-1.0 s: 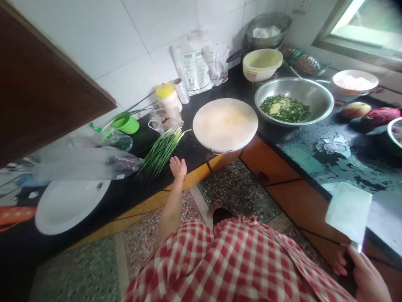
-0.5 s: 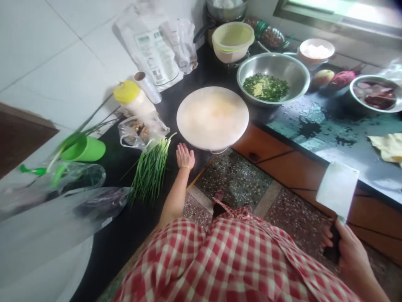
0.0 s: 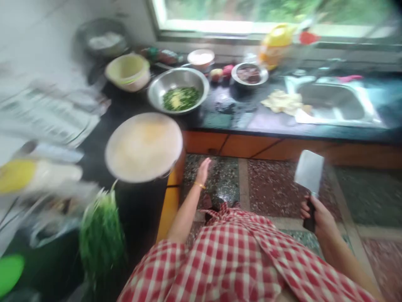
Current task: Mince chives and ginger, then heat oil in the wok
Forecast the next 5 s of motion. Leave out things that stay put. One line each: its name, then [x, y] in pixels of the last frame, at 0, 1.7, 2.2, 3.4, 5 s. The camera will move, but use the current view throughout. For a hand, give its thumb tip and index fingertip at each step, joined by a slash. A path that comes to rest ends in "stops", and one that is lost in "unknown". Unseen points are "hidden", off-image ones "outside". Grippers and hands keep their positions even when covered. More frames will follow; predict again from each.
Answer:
steel cleaver with black handle: [310, 178] [387, 88] [381, 85] [360, 88] [389, 89]
left hand: [208, 163]/[211, 159] [350, 55]/[348, 66] [373, 65]/[370, 72] [332, 97]/[326, 92] [362, 73]/[362, 78]
right hand: [309, 196]/[306, 200] [386, 105]/[386, 106] [383, 96]/[381, 99] [367, 97]/[362, 98] outside/[394, 105]

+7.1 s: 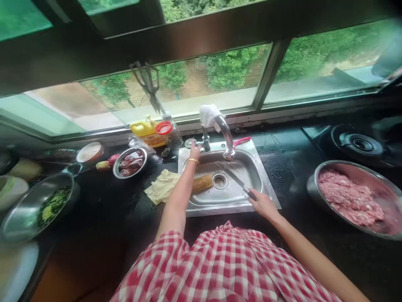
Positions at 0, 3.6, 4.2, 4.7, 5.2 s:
steel bowl of minced pork: [358, 198] [393, 226] outside outside outside
right hand: [252, 199]/[247, 191] [378, 248]/[382, 246] outside unknown

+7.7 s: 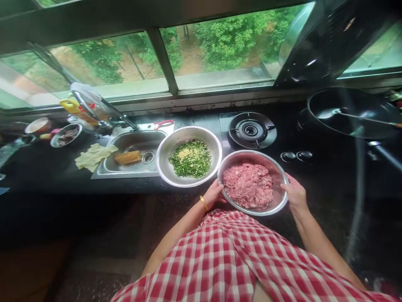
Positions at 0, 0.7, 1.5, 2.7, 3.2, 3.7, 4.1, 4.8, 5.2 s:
large steel bowl of chopped chives and ginger: [189, 156] [186, 140] [188, 126] stops
steel bowl of minced pork: [253, 183] [244, 179] [208, 176] [207, 174] [197, 171] [201, 171] [196, 172] [193, 173] [179, 170]
left hand: [227, 185]/[227, 180] [183, 159]/[189, 159] [180, 176]/[184, 182] [178, 177]/[182, 178] [164, 185]/[169, 181] [186, 187]/[180, 182] [180, 188]/[172, 183] [182, 192]/[181, 191] [168, 183]/[170, 180]
right hand: [279, 183]/[281, 171] [268, 177]/[269, 169] [230, 171]/[230, 162] [221, 177]/[222, 183] [213, 177]/[213, 179] [215, 180]/[215, 179] [213, 180]/[213, 180] [228, 177]/[226, 177] [235, 175]/[232, 175]

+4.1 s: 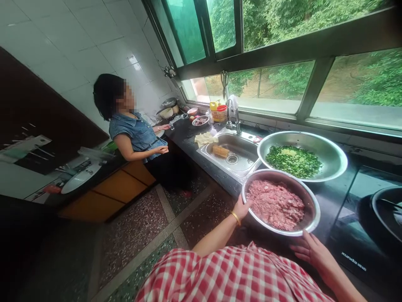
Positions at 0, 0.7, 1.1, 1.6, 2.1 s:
steel bowl of minced pork: [280, 202] [278, 201] [260, 187] [258, 184] hidden
left hand: [253, 202]/[247, 192] [253, 207]/[253, 205] [244, 189]/[247, 188] [238, 189]/[242, 187] unknown
right hand: [301, 230]/[297, 229] [329, 248]/[323, 244] [348, 257]/[341, 253] [387, 263]/[381, 250] [349, 270]/[342, 263]

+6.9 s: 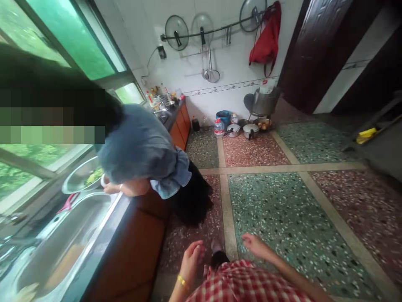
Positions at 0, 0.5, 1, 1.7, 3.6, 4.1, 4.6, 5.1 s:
black wok with long handle: hidden [142, 116] [142, 116] [142, 116] [173, 84] [146, 112] [145, 116] [145, 120]
metal spatula with wooden handle: hidden [150, 109] [150, 109] [150, 109] [142, 132] [144, 118] [153, 118] [155, 121]
left hand: [202, 243]/[203, 243] [210, 148]/[211, 153] [183, 128]/[185, 131] [158, 112]/[159, 115] [149, 123]/[148, 125] [150, 110]/[150, 112] [152, 109]/[156, 111] [156, 129]/[154, 129]

